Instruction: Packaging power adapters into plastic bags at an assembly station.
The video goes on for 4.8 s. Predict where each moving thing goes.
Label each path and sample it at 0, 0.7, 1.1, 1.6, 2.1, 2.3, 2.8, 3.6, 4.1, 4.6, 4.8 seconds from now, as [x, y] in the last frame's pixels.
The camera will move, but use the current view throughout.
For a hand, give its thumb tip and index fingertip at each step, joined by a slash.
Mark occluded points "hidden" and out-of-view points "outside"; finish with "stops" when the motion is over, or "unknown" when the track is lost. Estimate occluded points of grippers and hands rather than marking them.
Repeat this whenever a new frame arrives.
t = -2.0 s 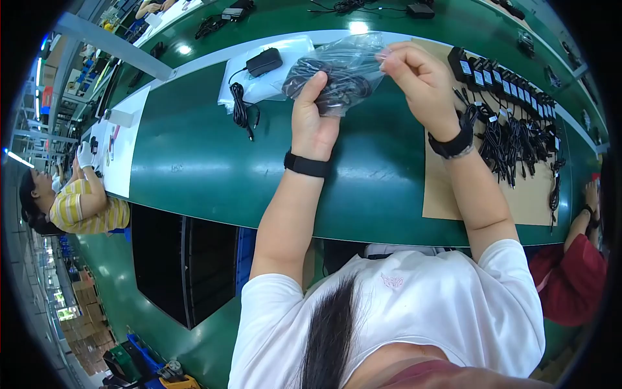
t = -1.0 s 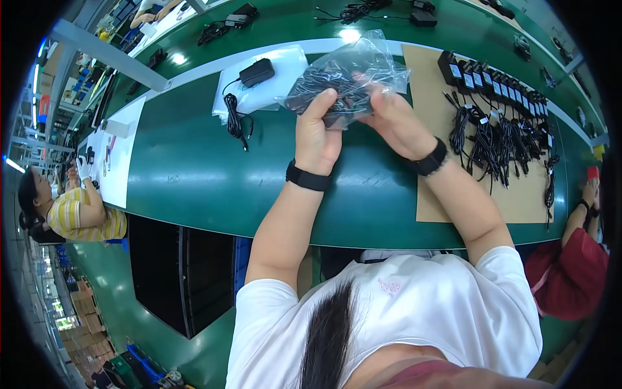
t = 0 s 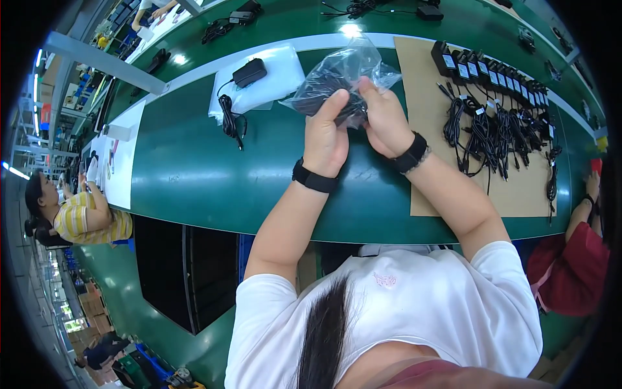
black power adapter in clear plastic bag: [335, 88] [347, 96] [338, 101] [338, 33] [349, 7] stops
black power adapter with bundled cable: hidden hidden outside outside outside outside outside [544, 56] [512, 153] [589, 153] [549, 102]
left hand: [341, 93]/[338, 79] [320, 89]/[320, 81] [326, 86]/[327, 85] [274, 83]/[276, 88] [278, 89]/[267, 91] [284, 87]/[272, 89] [294, 86]/[287, 89] [122, 372]/[99, 352] outside/[177, 380] [431, 88]/[418, 89] [351, 63]/[411, 85]
right hand: [363, 77]/[346, 79] [351, 82]/[337, 84] [348, 100]/[337, 92] [318, 26]/[308, 24] outside [388, 4]/[405, 13] [386, 24]/[400, 24] unknown

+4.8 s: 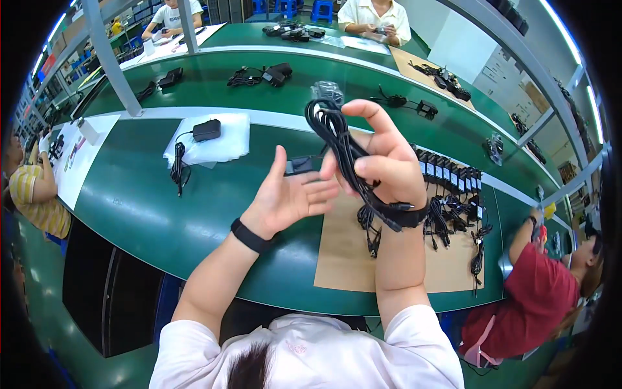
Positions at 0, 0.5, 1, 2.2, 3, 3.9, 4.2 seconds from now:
black power adapter with bundled cable: [301, 165] [206, 144] [194, 146] [211, 147] [217, 147] [274, 138] [293, 141]
left hand: [283, 145]/[332, 172] [268, 156]/[246, 139] [256, 151]/[254, 140] [271, 165]/[240, 139] [269, 163]/[235, 141] [224, 142]/[214, 137] [221, 139]/[219, 134]
right hand: [362, 162]/[343, 102] [300, 156]/[288, 129] [288, 156]/[277, 140] [257, 193]/[265, 131] [275, 162]/[262, 162] [288, 138]/[295, 140] [284, 143]/[294, 142]

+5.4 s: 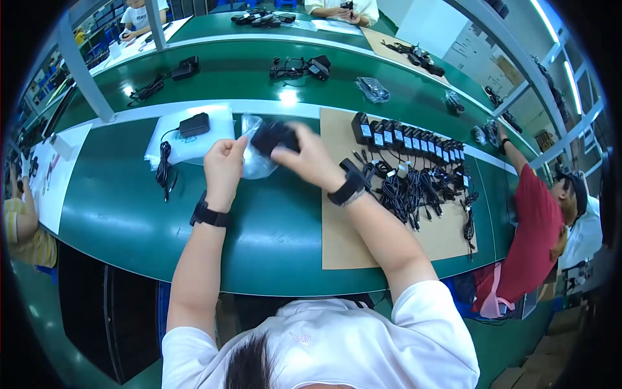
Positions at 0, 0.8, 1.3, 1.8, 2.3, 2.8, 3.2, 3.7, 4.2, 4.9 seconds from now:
black power adapter with bundled cable: [273, 139] [268, 132] [254, 129] [245, 138] [230, 158] [240, 141] [234, 145] [219, 144] [237, 144] [263, 148]
clear plastic bag: [255, 151] [245, 116] [245, 123] [243, 127] [240, 158] [250, 145] [246, 150] [244, 139] [252, 135] [265, 139]
left hand: [243, 138]/[243, 148] [272, 154]/[266, 157] [279, 160]/[270, 165] [280, 159]/[272, 163] [217, 138]/[212, 126] [243, 141]/[251, 136] [242, 150]/[246, 139] [228, 144]/[227, 134] [248, 149]/[241, 133] [253, 147]/[254, 151]
right hand: [275, 152]/[286, 127] [271, 145]/[274, 134] [263, 142]/[266, 122] [258, 147]/[257, 111] [243, 168]/[237, 152] [256, 142]/[253, 133] [249, 162]/[242, 144] [277, 127]/[280, 122] [269, 131]/[254, 129] [291, 109]/[282, 123]

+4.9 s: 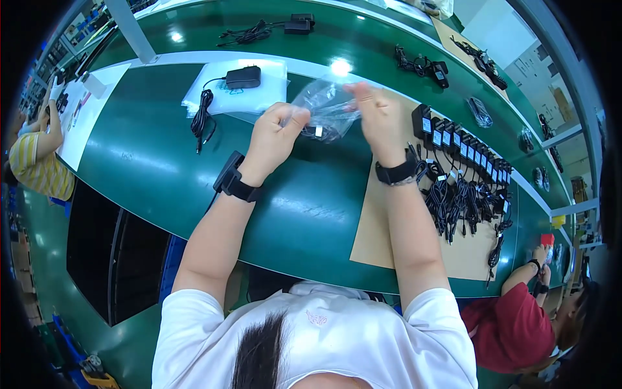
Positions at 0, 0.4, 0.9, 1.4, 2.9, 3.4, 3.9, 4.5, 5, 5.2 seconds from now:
black power adapter with bundled cable: [319, 119] [310, 113] [308, 121] [299, 126] [399, 71] stops
clear plastic bag: [323, 109] [315, 103] [313, 110] [305, 115] [399, 71] stops
black power adapter with bundled cable: [438, 72] [438, 72] [438, 72] [438, 72] outside [308, 110] [254, 102] [306, 129] [306, 127] [320, 124]
left hand: [308, 115]/[307, 119] [291, 100]/[292, 116] [283, 98]/[299, 105] [288, 107]/[289, 107] [264, 92]/[253, 77] [269, 92]/[310, 96] [245, 83]/[256, 81] [321, 126]/[312, 108] [329, 145]/[314, 121] [338, 136]/[315, 115]
right hand: [361, 84]/[344, 96] [327, 132]/[327, 83] [332, 103]/[318, 104] [311, 112]/[306, 105] outside [338, 108]/[317, 100] [309, 167]/[291, 133] [331, 133]/[322, 112] [312, 158]/[323, 106] [318, 155]/[337, 102]

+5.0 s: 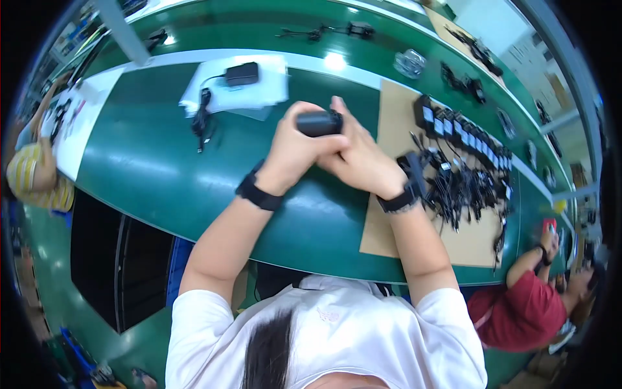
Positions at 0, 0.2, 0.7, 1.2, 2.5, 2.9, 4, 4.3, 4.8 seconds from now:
black power adapter with bundled cable: [319, 124] [336, 119] [319, 122] [322, 131] [357, 100] [360, 99] [330, 137] [364, 132] [290, 116]
clear plastic bag: hidden hidden hidden hidden [269, 81] [256, 87] [305, 100] [326, 91] [282, 108]
left hand: [343, 141]/[327, 117] [353, 132]/[329, 111] [343, 131]/[323, 110] [346, 143]/[331, 122] [258, 93]/[258, 85] [255, 99]/[251, 101] [327, 109]/[320, 117] [353, 132]/[340, 133] [343, 125]/[335, 125]
right hand: [324, 155]/[335, 102] [331, 151]/[350, 97] [349, 120]/[337, 117] [340, 155]/[330, 158] [362, 106]/[370, 95] [364, 104]/[370, 95] [333, 154]/[335, 122] [349, 121]/[345, 124] [317, 121]/[318, 91]

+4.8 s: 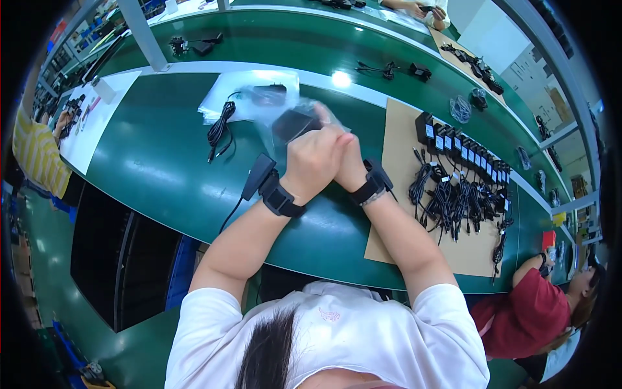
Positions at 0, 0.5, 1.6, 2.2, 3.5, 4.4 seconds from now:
black power adapter with bundled cable: [295, 124] [306, 106] [298, 111] [290, 107] [326, 120] [331, 130]
clear plastic bag: [290, 117] [323, 106] [311, 117] [312, 109] [346, 105] [340, 113]
left hand: [343, 132]/[337, 132] [318, 108]/[284, 83] [304, 109]/[309, 103] [296, 106]/[297, 99] [329, 122]/[308, 96] [323, 116]/[328, 120]
right hand: [320, 130]/[321, 102] [320, 122]/[326, 96] [335, 119]/[334, 94] [369, 99]/[355, 105] [349, 106]/[343, 107] [345, 110]/[341, 122]

